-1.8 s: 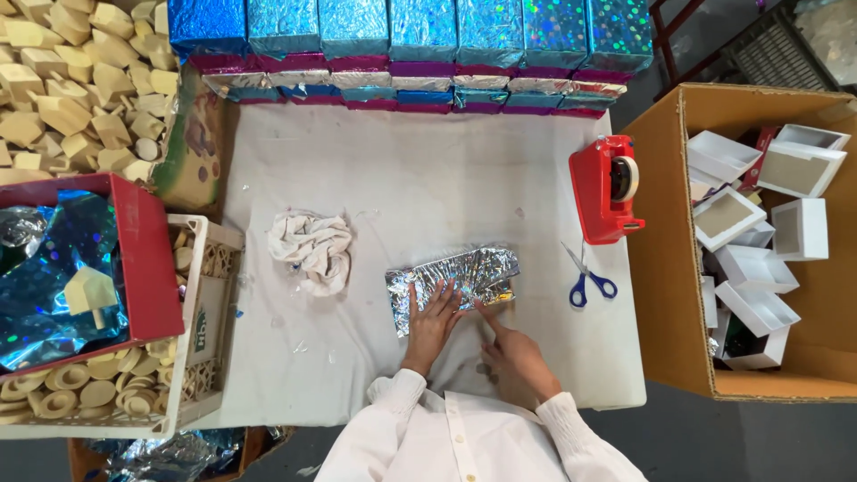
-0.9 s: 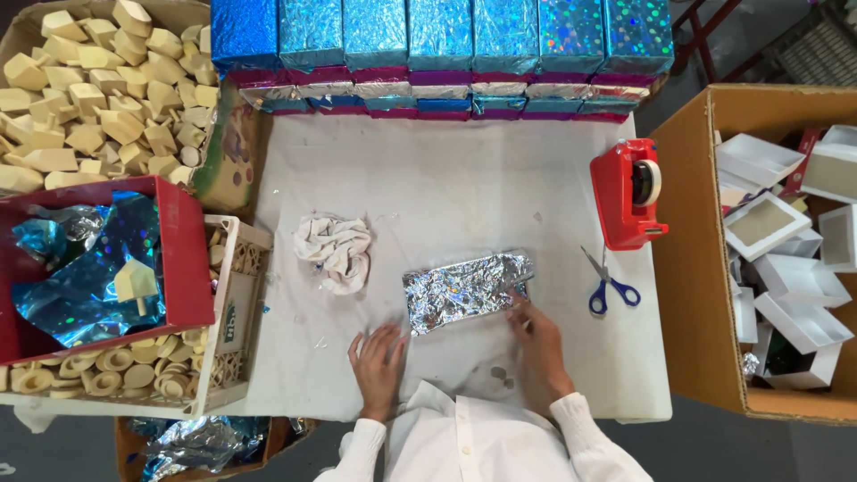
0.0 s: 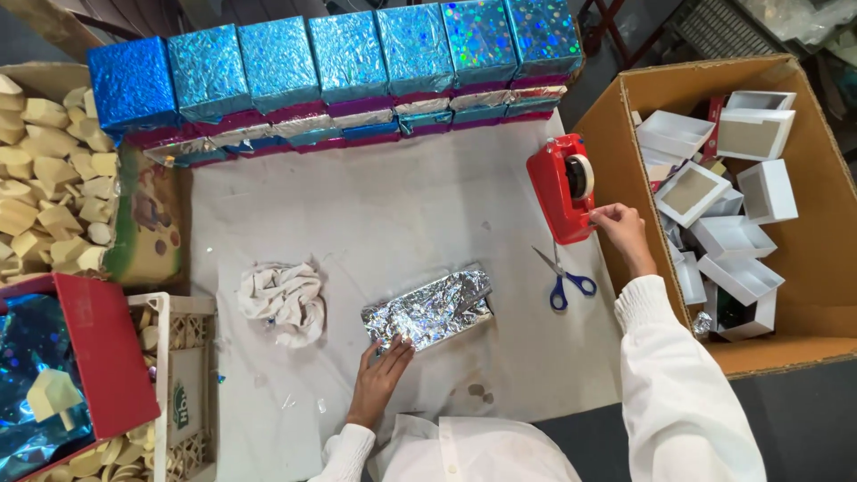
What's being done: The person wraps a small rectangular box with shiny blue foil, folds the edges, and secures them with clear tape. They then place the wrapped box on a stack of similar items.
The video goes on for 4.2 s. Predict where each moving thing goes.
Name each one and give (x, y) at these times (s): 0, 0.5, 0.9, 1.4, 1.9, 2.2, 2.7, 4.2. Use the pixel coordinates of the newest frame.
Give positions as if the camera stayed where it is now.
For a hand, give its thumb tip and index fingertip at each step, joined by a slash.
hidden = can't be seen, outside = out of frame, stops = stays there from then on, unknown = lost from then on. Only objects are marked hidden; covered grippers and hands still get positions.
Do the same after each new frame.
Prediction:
small box wrapped in silver foil: (428, 309) (436, 287) stops
left hand: (400, 366)/(411, 348) (419, 338)/(426, 320) (428, 341)/(427, 329) (422, 345)/(423, 333) (391, 372)/(386, 359) (381, 358)/(378, 347) (391, 320)/(364, 309) (374, 320)/(380, 317)
right hand: (594, 212)/(596, 212) (601, 209)/(599, 208) (611, 192)/(609, 196) (603, 226)/(614, 226) (597, 247)/(603, 248) (568, 253)/(580, 253) (423, 300)/(434, 291) (451, 328)/(447, 310)

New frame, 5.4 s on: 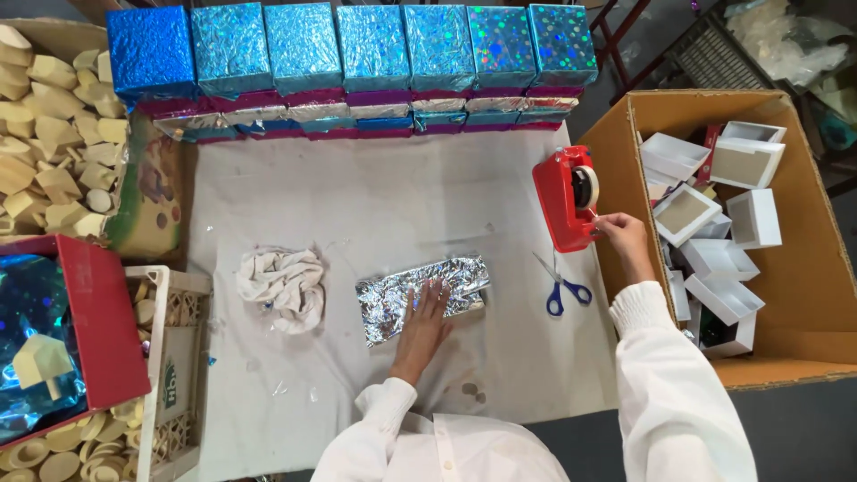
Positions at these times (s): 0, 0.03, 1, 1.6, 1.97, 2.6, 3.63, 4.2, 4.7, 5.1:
left hand: (450, 325)/(447, 288) (453, 326)/(450, 289) (466, 330)/(464, 296) (467, 331)/(439, 286) (464, 330)/(440, 285) (456, 313)/(444, 287) (456, 303)/(451, 306) (451, 313)/(449, 295) stops
right hand: (598, 218)/(597, 219) (599, 218)/(598, 218) (594, 243)/(606, 244) (555, 261)/(566, 261) (455, 294)/(465, 295) (472, 297)/(479, 298) (465, 314)/(465, 307) (470, 307)/(473, 307) (465, 302)/(472, 303) (475, 301)/(481, 303)

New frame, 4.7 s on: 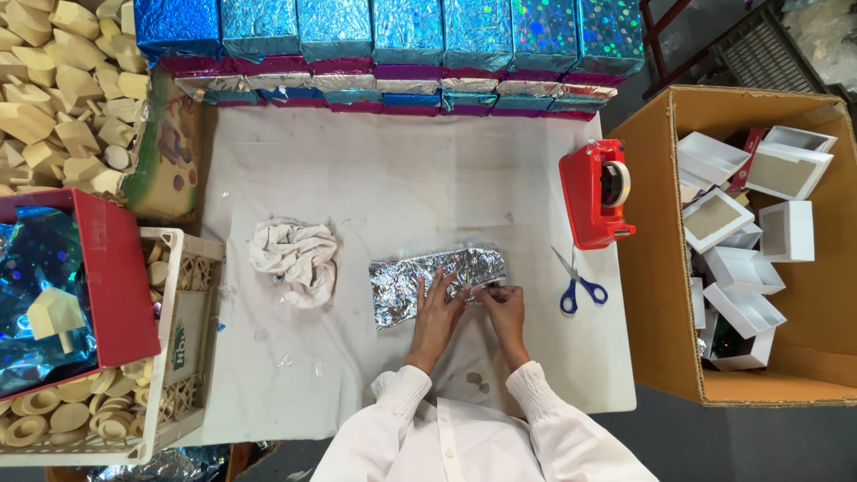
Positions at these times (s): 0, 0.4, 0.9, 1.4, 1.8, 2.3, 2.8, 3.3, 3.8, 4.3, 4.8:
left hand: (465, 307)/(470, 285) (466, 307)/(470, 287) (451, 286)/(455, 275) (460, 285)/(467, 274) (459, 286)/(467, 275) (458, 283)/(462, 269) (415, 278)/(411, 274) (427, 284)/(413, 269) (419, 285)/(397, 248) (422, 299)/(395, 258) (447, 291)/(440, 272)
right hand: (479, 291)/(485, 293) (490, 291)/(495, 294) (478, 286)/(490, 288) (471, 287)/(478, 293) (474, 308)/(495, 304) (476, 308)/(478, 291) (462, 339)/(467, 309) (461, 299)/(475, 274) (469, 283)/(481, 252) (465, 293)/(482, 262) (466, 292)/(477, 260)

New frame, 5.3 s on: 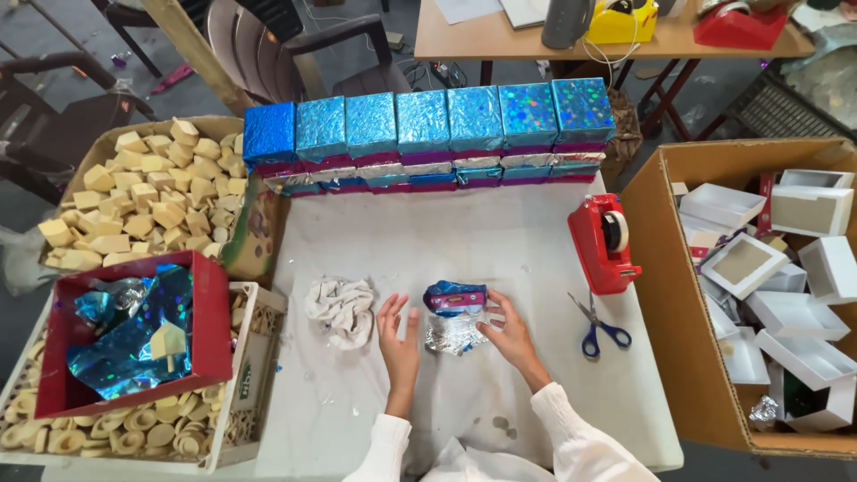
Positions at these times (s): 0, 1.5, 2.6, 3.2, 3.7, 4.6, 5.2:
left hand: (414, 311)/(407, 296) (458, 318)/(455, 295) (428, 310)/(428, 305) (436, 282)/(419, 256) (404, 301)/(404, 301) (450, 312)/(444, 306) (443, 314)/(421, 271)
right hand: (476, 325)/(488, 288) (477, 318)/(485, 292) (474, 314)/(475, 295) (475, 311)/(475, 293) (478, 312)/(476, 297) stops

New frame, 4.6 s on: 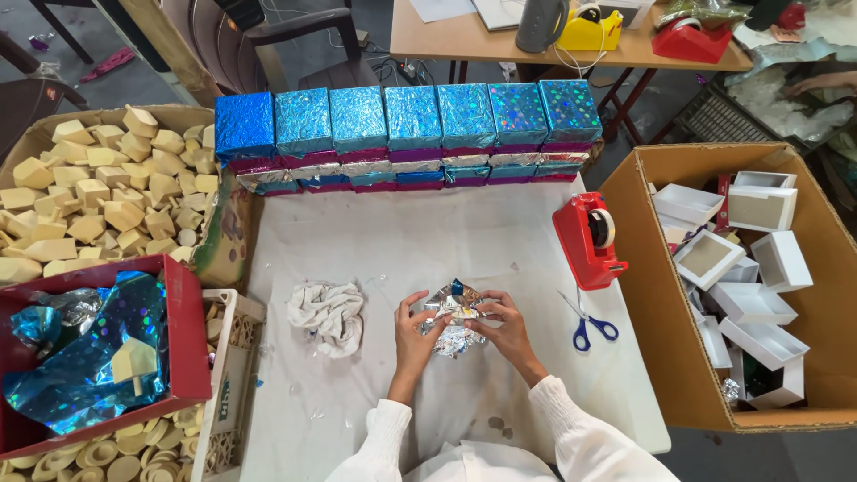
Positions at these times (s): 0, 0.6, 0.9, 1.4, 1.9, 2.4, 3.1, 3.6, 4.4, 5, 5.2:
left hand: (449, 320)/(442, 315) (445, 324)/(418, 280) (446, 313)/(424, 276) (448, 311)/(433, 286) (449, 312)/(421, 294) (455, 312)/(437, 296) (440, 308)/(430, 303) (436, 312)/(437, 294) (447, 328)/(446, 313) (445, 323)/(443, 318) (456, 322)/(415, 280)
right hand: (466, 325)/(471, 312) (468, 324)/(470, 311) (472, 319)/(470, 309) (461, 327)/(464, 306) (474, 317)/(470, 310) (470, 309)/(482, 287) (467, 315)/(463, 293) (469, 314)/(466, 307) (470, 329)/(459, 311) stops

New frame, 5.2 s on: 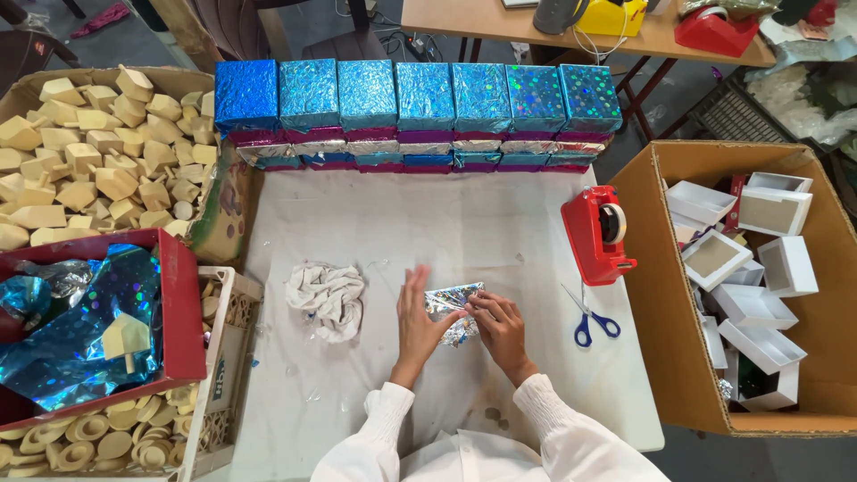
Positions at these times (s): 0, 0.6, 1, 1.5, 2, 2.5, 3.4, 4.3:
left hand: (464, 312)/(425, 267) (463, 309)/(425, 276) (464, 308)/(439, 289) stops
right hand: (473, 312)/(467, 304) (473, 312)/(468, 304) (467, 309)/(471, 272) (472, 307)/(474, 280) (611, 279)/(613, 282) (623, 255)/(633, 258) (636, 246)/(633, 248) (626, 275)/(645, 276)

